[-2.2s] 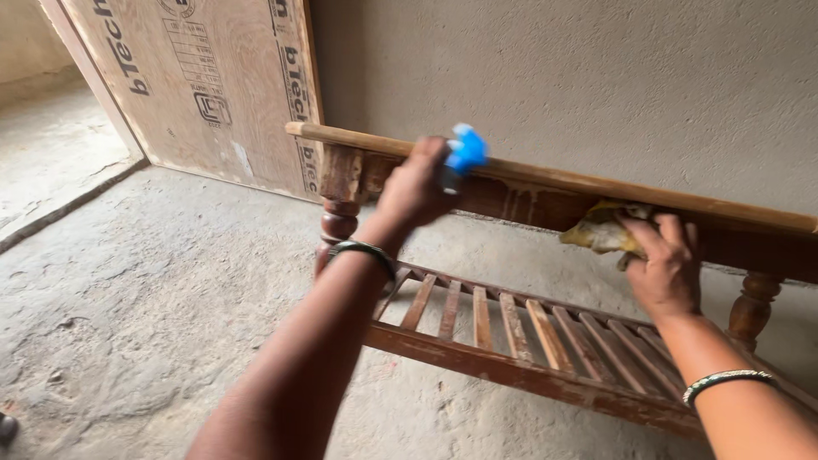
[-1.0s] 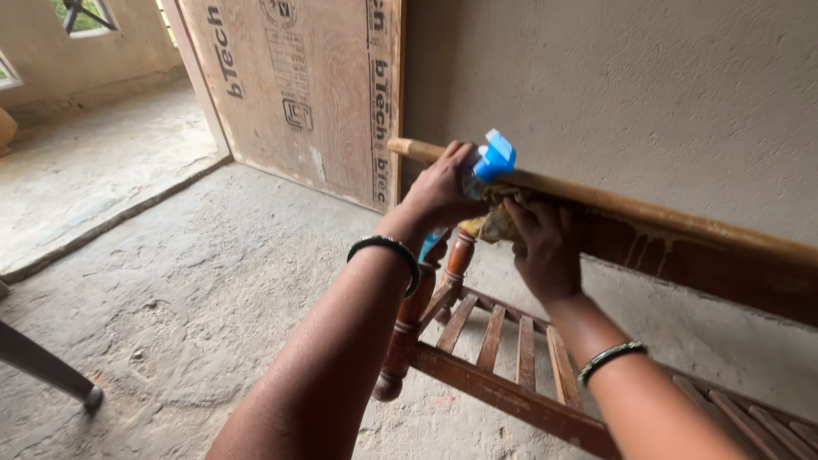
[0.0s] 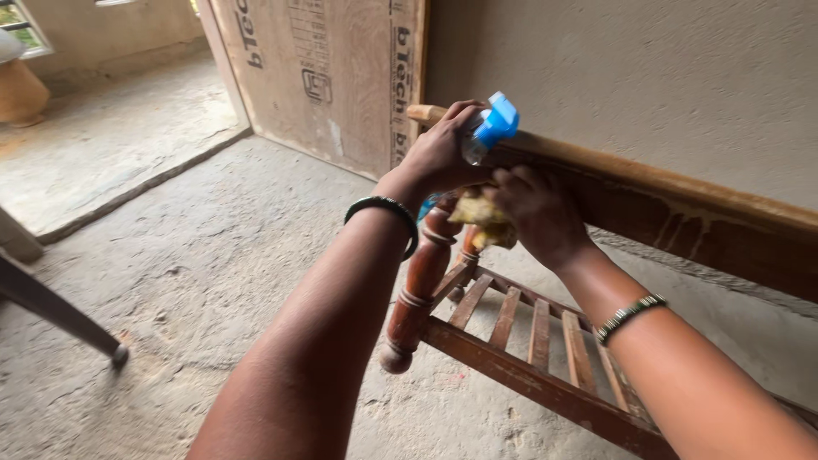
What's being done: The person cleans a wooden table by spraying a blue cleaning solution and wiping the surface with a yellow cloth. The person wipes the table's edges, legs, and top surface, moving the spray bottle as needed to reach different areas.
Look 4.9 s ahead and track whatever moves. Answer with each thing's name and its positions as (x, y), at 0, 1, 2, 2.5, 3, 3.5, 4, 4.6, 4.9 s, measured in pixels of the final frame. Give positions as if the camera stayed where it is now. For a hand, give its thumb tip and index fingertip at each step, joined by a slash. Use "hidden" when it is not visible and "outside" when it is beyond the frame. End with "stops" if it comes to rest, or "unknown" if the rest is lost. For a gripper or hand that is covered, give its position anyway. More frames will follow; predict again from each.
blue spray bottle: (470, 151) (486, 191) (529, 254) (452, 297) (390, 386) (358, 392) (406, 264) (437, 234) (444, 221)
yellow cloth: (479, 215) (776, 202) (738, 271) (640, 322) (546, 309) (532, 278) (571, 250) (509, 242) (600, 231)
wooden table: (626, 211) (678, 227) (740, 246) (674, 268) (638, 301) stops
left hand: (483, 175)/(485, 108) (515, 191)/(501, 132) (571, 233)/(546, 210) (484, 275)/(464, 256) (417, 361)/(405, 316) (391, 384)/(380, 338) (441, 255)/(421, 215) (465, 248)/(444, 235) (473, 240)/(451, 235)
right hand: (506, 208)/(489, 191) outside (803, 293)/(792, 248) (701, 336)/(678, 292) (589, 301)/(572, 270) (558, 313)/(535, 266) (559, 268)/(570, 249) (504, 262)/(502, 238) (593, 243)/(599, 230)

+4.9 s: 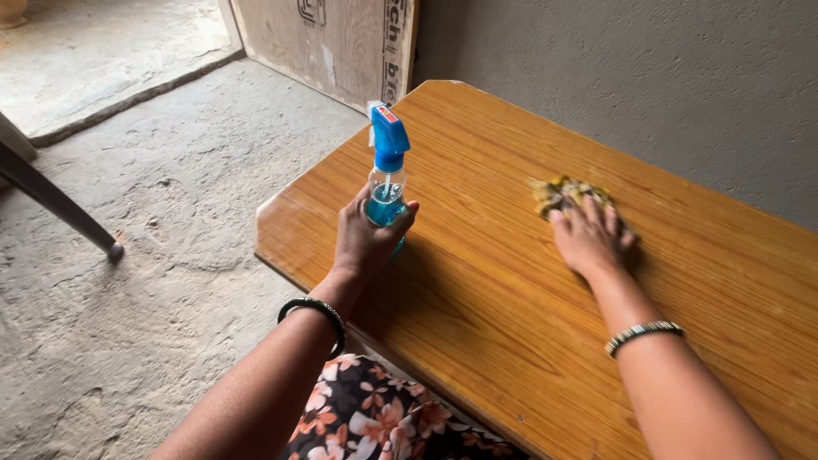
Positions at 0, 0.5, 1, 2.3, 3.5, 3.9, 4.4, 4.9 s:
blue spray bottle: (386, 183) (410, 181) (428, 155) (446, 130) (444, 158) (448, 163) (463, 156) (467, 162)
yellow cloth: (569, 198) (491, 194) (650, 182) (578, 122) (630, 176) (580, 197) (636, 225) (647, 210)
left hand: (415, 205)/(396, 199) (436, 195)/(417, 196) (456, 173)/(439, 177) (475, 149)/(460, 145) (480, 170)/(458, 149) (482, 172)/(456, 153) (495, 163)/(462, 141) (501, 175)/(471, 154)
right hand: (558, 210)/(569, 197) (479, 218)/(484, 191) (639, 195)/(650, 187) (568, 135)/(586, 119) (611, 198)/(630, 180) (561, 220)/(579, 200) (593, 234)/(636, 231) (610, 217)/(649, 213)

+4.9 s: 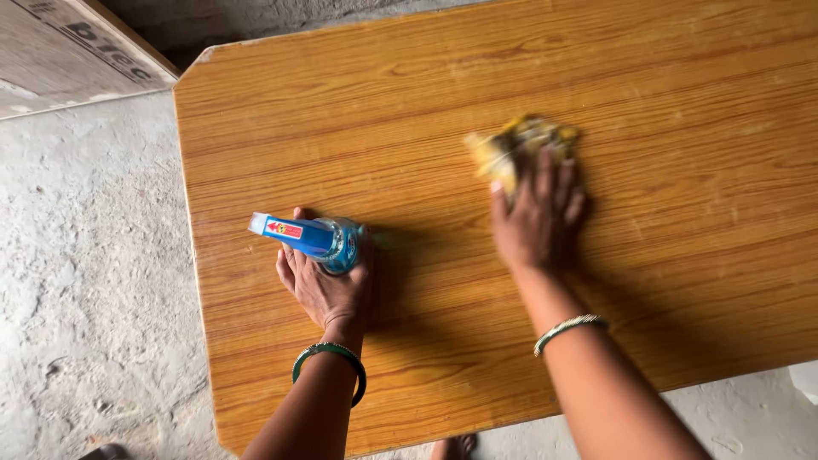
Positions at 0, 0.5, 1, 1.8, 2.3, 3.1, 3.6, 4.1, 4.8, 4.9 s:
blue spray bottle: (325, 241) (323, 251) (324, 251) (277, 97) (283, 102) (282, 107) (288, 99) (281, 111) (271, 100) (257, 90)
yellow cloth: (520, 148) (556, 113) (520, 159) (515, 148) (509, 143) (548, 114) (517, 199) (464, 197) (418, 111) (416, 112)
left hand: (369, 229)/(316, 219) (373, 229)/(329, 222) (371, 230)/(326, 222) (318, 120)/(293, 69) (320, 121)/(302, 79) (319, 128)/(302, 85) (319, 123)/(301, 82) (305, 122)/(289, 74) (282, 121)/(270, 44) (262, 114)/(250, 25)
right hand: (493, 183)/(523, 146) (526, 146)/(559, 112) (486, 194)/(522, 157) (484, 180)/(519, 150) (483, 172)/(518, 143) (516, 133)/(572, 111) (472, 207)/(528, 203) (420, 201)/(471, 203) (379, 118)/(424, 111) (379, 116)/(425, 110)

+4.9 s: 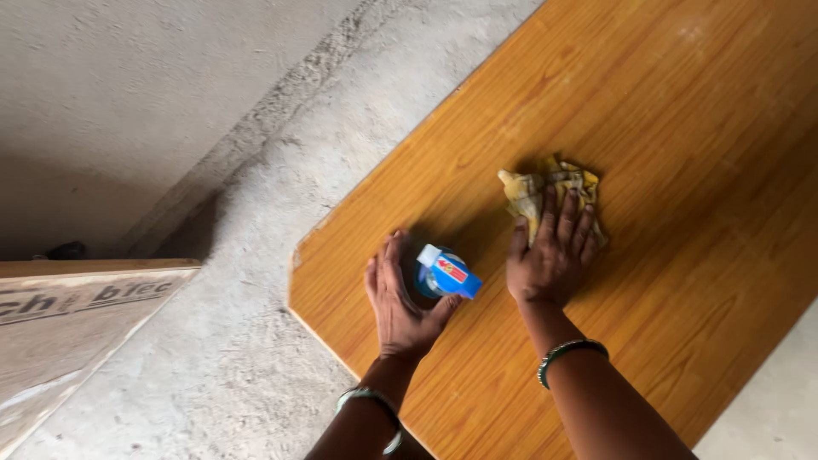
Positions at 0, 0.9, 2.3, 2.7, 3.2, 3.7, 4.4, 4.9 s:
blue spray bottle: (442, 275) (445, 259) (409, 198) (395, 246) (399, 245) (286, 243) (219, 185) (308, 177)
yellow cloth: (552, 193) (553, 188) (554, 185) (460, 178) (521, 91) (423, 214) (376, 208) (565, 237)
left hand: (459, 290)/(396, 230) (476, 272)/(441, 217) (427, 215)/(416, 173) (428, 244)/(414, 215) (434, 246)/(419, 217) (328, 231)/(310, 212) (254, 194)/(248, 166) (342, 192)/(340, 150)
right hand: (522, 217)/(554, 186) (522, 214)/(553, 184) (526, 205)/(553, 188) (446, 220)/(456, 174) (495, 118)/(518, 82) (425, 258)/(411, 221) (364, 261)/(363, 214) (532, 246)/(568, 227)

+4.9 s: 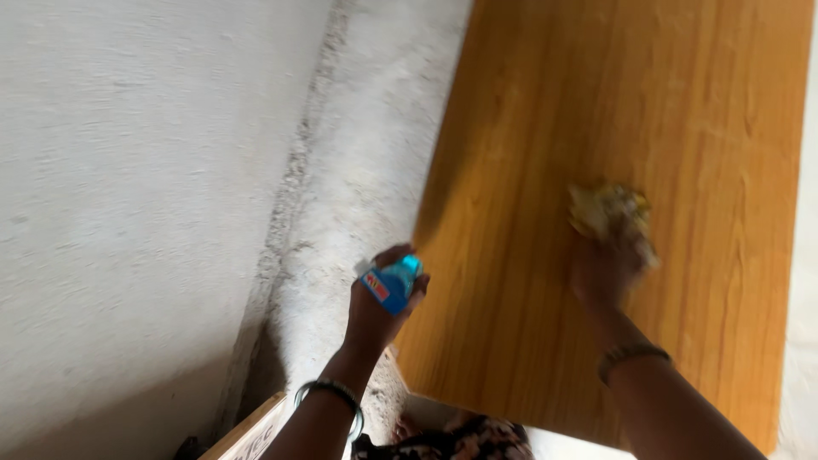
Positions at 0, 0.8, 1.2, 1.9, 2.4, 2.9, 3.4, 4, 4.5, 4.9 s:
blue spray bottle: (394, 282) (539, 182) (589, 123) (669, 88) (687, 79) (707, 51) (717, 68) (718, 80) (730, 64) outside
yellow cloth: (611, 215) (687, 185) (740, 146) (759, 147) outside (811, 203) outside (763, 209) (763, 110) outside
left hand: (426, 280)/(406, 247) (564, 194)/(553, 168) (614, 146)/(604, 126) (675, 113)/(671, 100) (694, 99)/(703, 85) (714, 80)/(718, 65) (716, 90)/(730, 78) (712, 102)/(733, 91) (725, 82)/(735, 70) outside
right hand: (587, 234)/(608, 204) (664, 221)/(685, 189) (702, 174)/(737, 148) (709, 168)/(752, 151) (788, 169)/outside (765, 200)/(809, 202) (780, 263)/outside (726, 210)/(769, 216) (726, 119)/(768, 113) (791, 90)/outside

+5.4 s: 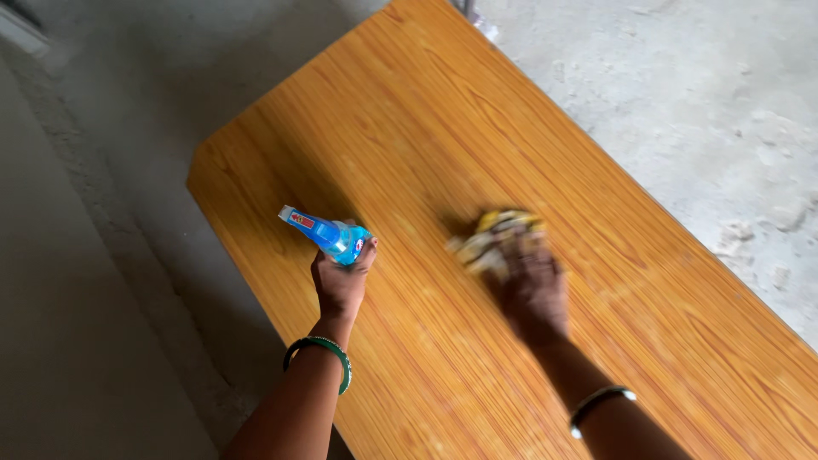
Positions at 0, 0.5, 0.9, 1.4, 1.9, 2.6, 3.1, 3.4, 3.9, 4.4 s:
blue spray bottle: (337, 240) (313, 224) (325, 220) (307, 217) (320, 202) (329, 202) (322, 187) (308, 197) (308, 231) (312, 230)
yellow cloth: (496, 240) (427, 195) (494, 133) (354, 139) (355, 117) (476, 80) (565, 141) (521, 171) (422, 143) (419, 130)
left hand: (375, 240)/(357, 229) (349, 228)/(331, 218) (357, 221)/(335, 206) (342, 208)/(320, 207) (346, 189)/(314, 193) (359, 192)/(320, 189) (355, 185)/(317, 182) (341, 198)/(304, 188) (339, 225)/(291, 217) (342, 219)/(298, 211)
right hand: (484, 274)/(503, 232) (416, 229)/(429, 193) (478, 155)/(504, 125) (349, 170)/(356, 134) (352, 144)/(358, 113) (464, 96)/(485, 69) (547, 156)/(578, 138) (502, 195)/(529, 169) (404, 168)/(429, 139) (409, 152)/(426, 123)

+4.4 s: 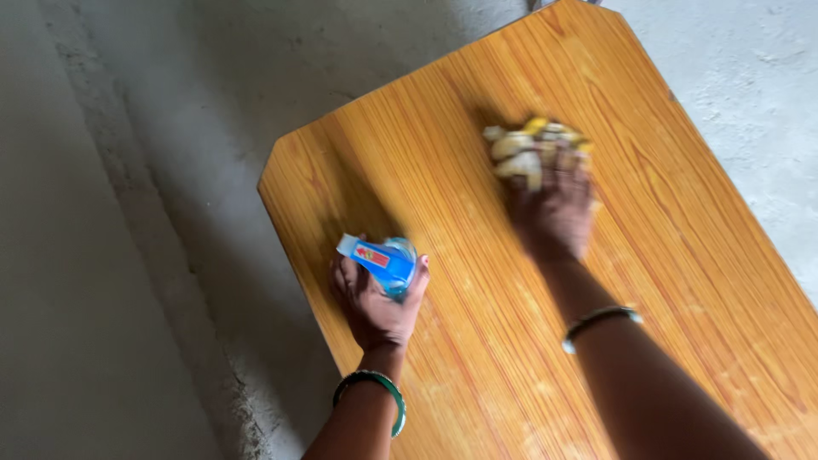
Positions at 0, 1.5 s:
blue spray bottle: (387, 266) (465, 416)
yellow cloth: (537, 148) (806, 389)
left hand: (428, 259)/(372, 238) (513, 415)/(447, 367)
right hand: (517, 176)/(546, 141) (765, 400)/(817, 374)

